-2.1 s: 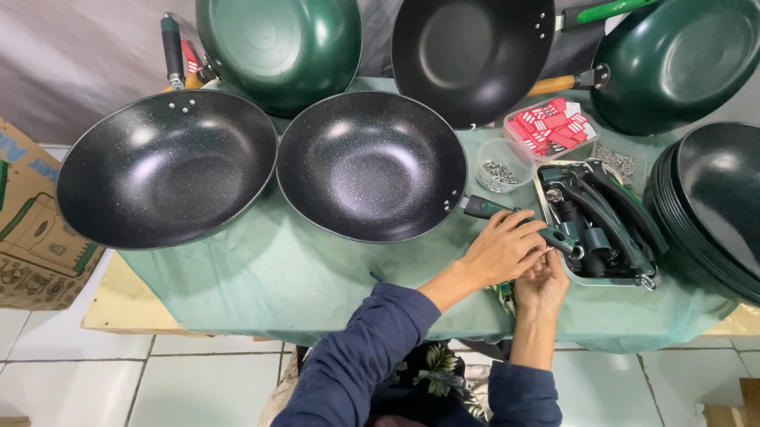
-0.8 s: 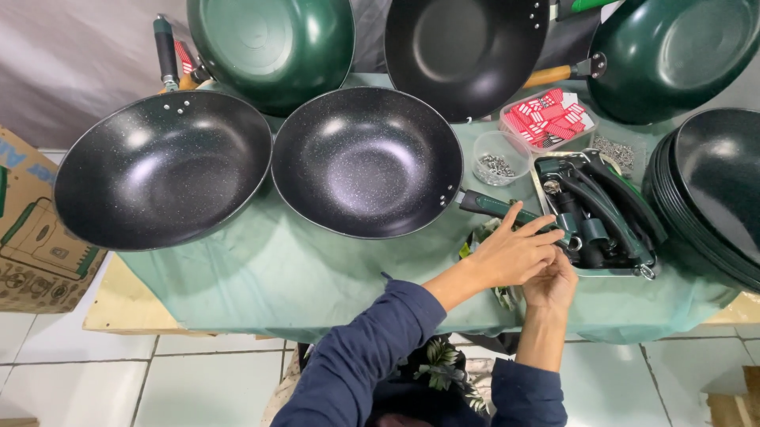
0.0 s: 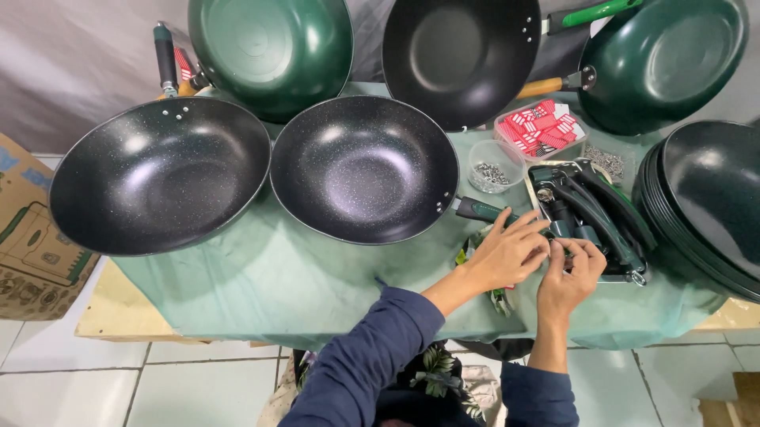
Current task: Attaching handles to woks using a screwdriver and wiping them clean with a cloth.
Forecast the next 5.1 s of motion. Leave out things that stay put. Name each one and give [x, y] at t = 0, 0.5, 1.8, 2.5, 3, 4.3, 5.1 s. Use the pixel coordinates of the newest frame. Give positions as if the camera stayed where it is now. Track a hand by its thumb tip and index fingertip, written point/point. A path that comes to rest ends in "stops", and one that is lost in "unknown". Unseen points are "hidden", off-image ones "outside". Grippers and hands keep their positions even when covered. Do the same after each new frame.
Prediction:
red and white hang tag: hidden [510, 278] [513, 264] [517, 257] hidden hidden hidden
left hand: [544, 253]/[541, 251] [545, 239]/[540, 240] [540, 230]/[563, 203] [535, 232]/[551, 199] [538, 234]/[548, 197] [540, 234]/[559, 202] [540, 236]/[574, 218]
right hand: [559, 240]/[562, 238] [557, 228]/[557, 233] [549, 234]/[565, 229] [551, 235]/[576, 228] [547, 236]/[564, 227] [549, 232]/[553, 232] [555, 236]/[556, 240]

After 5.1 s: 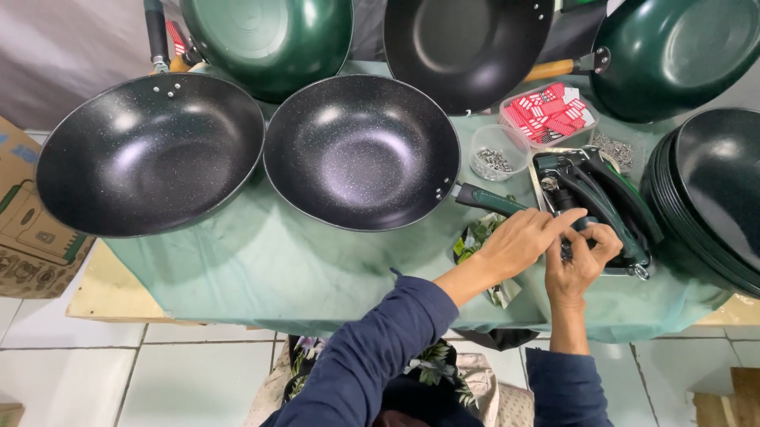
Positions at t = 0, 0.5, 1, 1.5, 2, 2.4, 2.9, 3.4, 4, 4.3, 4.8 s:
green patterned cloth: [484, 255] [484, 255] [484, 255] [475, 245] [522, 204] [482, 146] [477, 152] [473, 148] [508, 143] [486, 140] [478, 138]
red and white hang tag: hidden [525, 255] [544, 221] [521, 194] stops
left hand: [545, 230]/[581, 211] [540, 216]/[554, 202] [420, 214]/[412, 198] [401, 228]/[393, 223] [410, 239]/[402, 234] [413, 242]/[405, 237] [413, 241]/[406, 237] [414, 239]/[408, 234] stops
right hand: [560, 230]/[560, 234] [566, 227]/[564, 226] [568, 180]/[570, 182] [470, 261]/[489, 231] [527, 222]/[558, 186] [479, 165]/[473, 152] [466, 182]/[454, 168] [468, 171]/[457, 158] [501, 161]/[492, 148] [477, 166]/[466, 157] [469, 170]/[458, 160]

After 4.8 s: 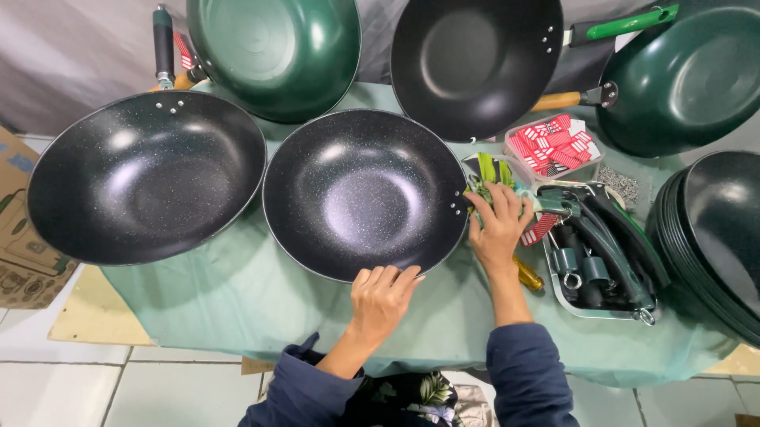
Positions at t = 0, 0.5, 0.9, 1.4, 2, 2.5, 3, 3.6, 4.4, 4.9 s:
green wok with speckled interior and dark green handle: [366, 196] [363, 197] [366, 199] [369, 202] [399, 204] [430, 208] [400, 182] [361, 203] [400, 149] [393, 151]
green patterned cloth: [493, 183] [503, 185] [525, 186] [505, 187] [526, 216] [517, 130] [459, 68] [393, 70] [447, 172] [475, 191]
red and white hang tag: [539, 228] [539, 228] [539, 228] [539, 228] [648, 211] [597, 37] [286, 76] [79, 187] [165, 263] [180, 269]
left hand: [422, 275]/[417, 271] [421, 275]/[416, 271] [423, 277]/[415, 272] [471, 244]/[467, 214] [503, 214]/[492, 211] [457, 161]/[466, 117] [340, 194]/[345, 150] [304, 152]/[290, 186] [301, 165]/[309, 170] [290, 174]/[299, 186]
right hand: [479, 206]/[468, 195] [490, 204]/[477, 194] [508, 203]/[499, 193] [497, 210]/[484, 199] [508, 239]/[509, 213] [521, 126]/[528, 93] [442, 37]/[443, 25] [362, 58]/[375, 55] [426, 187]/[444, 158] [471, 196]/[490, 176]

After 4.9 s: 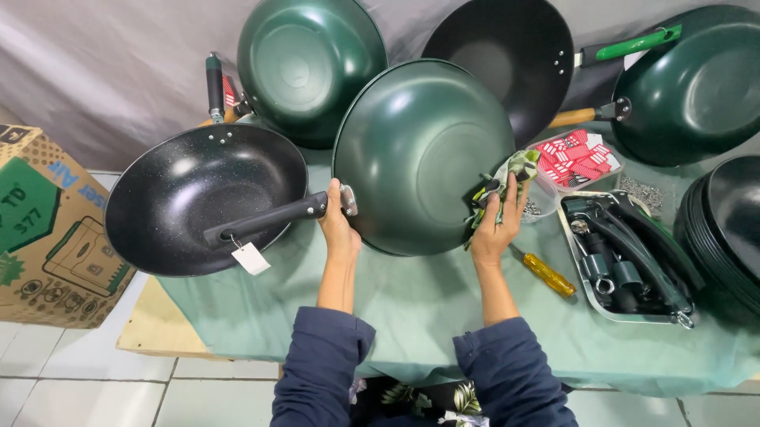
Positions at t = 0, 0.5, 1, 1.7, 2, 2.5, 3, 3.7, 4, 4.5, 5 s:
green wok with speckled interior and dark green handle: [424, 158] [424, 153] [428, 157] [422, 156] [419, 154] [410, 156] [404, 156] [405, 156] [403, 158] [415, 155] [427, 158]
green patterned cloth: [501, 187] [366, 193] [370, 107] [515, 122] [513, 170] [413, 176] [359, 194] [401, 227] [460, 183] [439, 206] [358, 138]
red and white hang tag: [251, 259] [244, 264] [243, 265] [247, 262] [246, 264] [240, 264] stops
left hand: [334, 182]/[341, 192] [330, 183]/[339, 197] [335, 193]/[340, 215] [331, 191]/[338, 202] [330, 190]/[337, 200] [321, 189]/[328, 201] [320, 186]/[331, 196] [320, 190]/[327, 198] [320, 190]/[324, 199] [324, 190]/[331, 202] [327, 185]/[336, 198]
right hand: [498, 194]/[513, 174] [348, 222]/[340, 217] [342, 135]/[342, 115] [523, 106]/[520, 98] [521, 166]/[529, 155] [397, 208]/[390, 192] [350, 228]/[352, 228] [388, 259]/[386, 257] [453, 214]/[451, 193] [423, 242]/[413, 228] [333, 172]/[330, 165]

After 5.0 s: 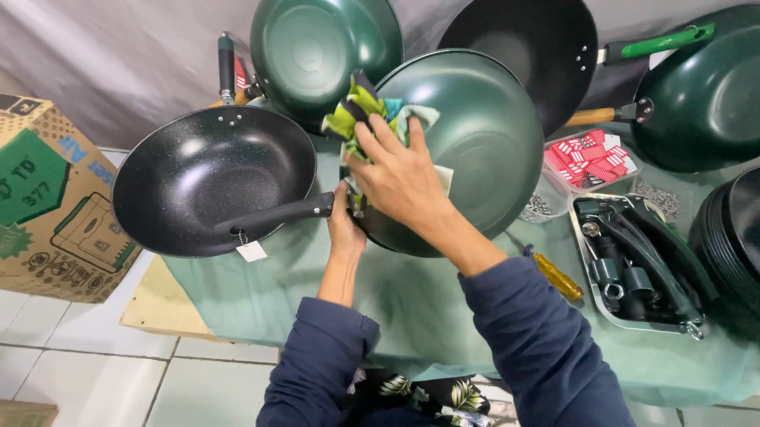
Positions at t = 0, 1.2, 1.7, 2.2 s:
green patterned cloth: [378, 128] [427, 68] [402, 77] [403, 97]
red and white hang tag: [252, 251] [248, 259] [263, 267] [271, 270]
left hand: [342, 174]/[350, 188] [342, 166]/[339, 150] [334, 165]/[352, 176] [333, 157]/[349, 159]
right hand: [351, 162]/[348, 154] [401, 74]/[409, 65] [374, 83]/[386, 77] [373, 120]/[374, 111]

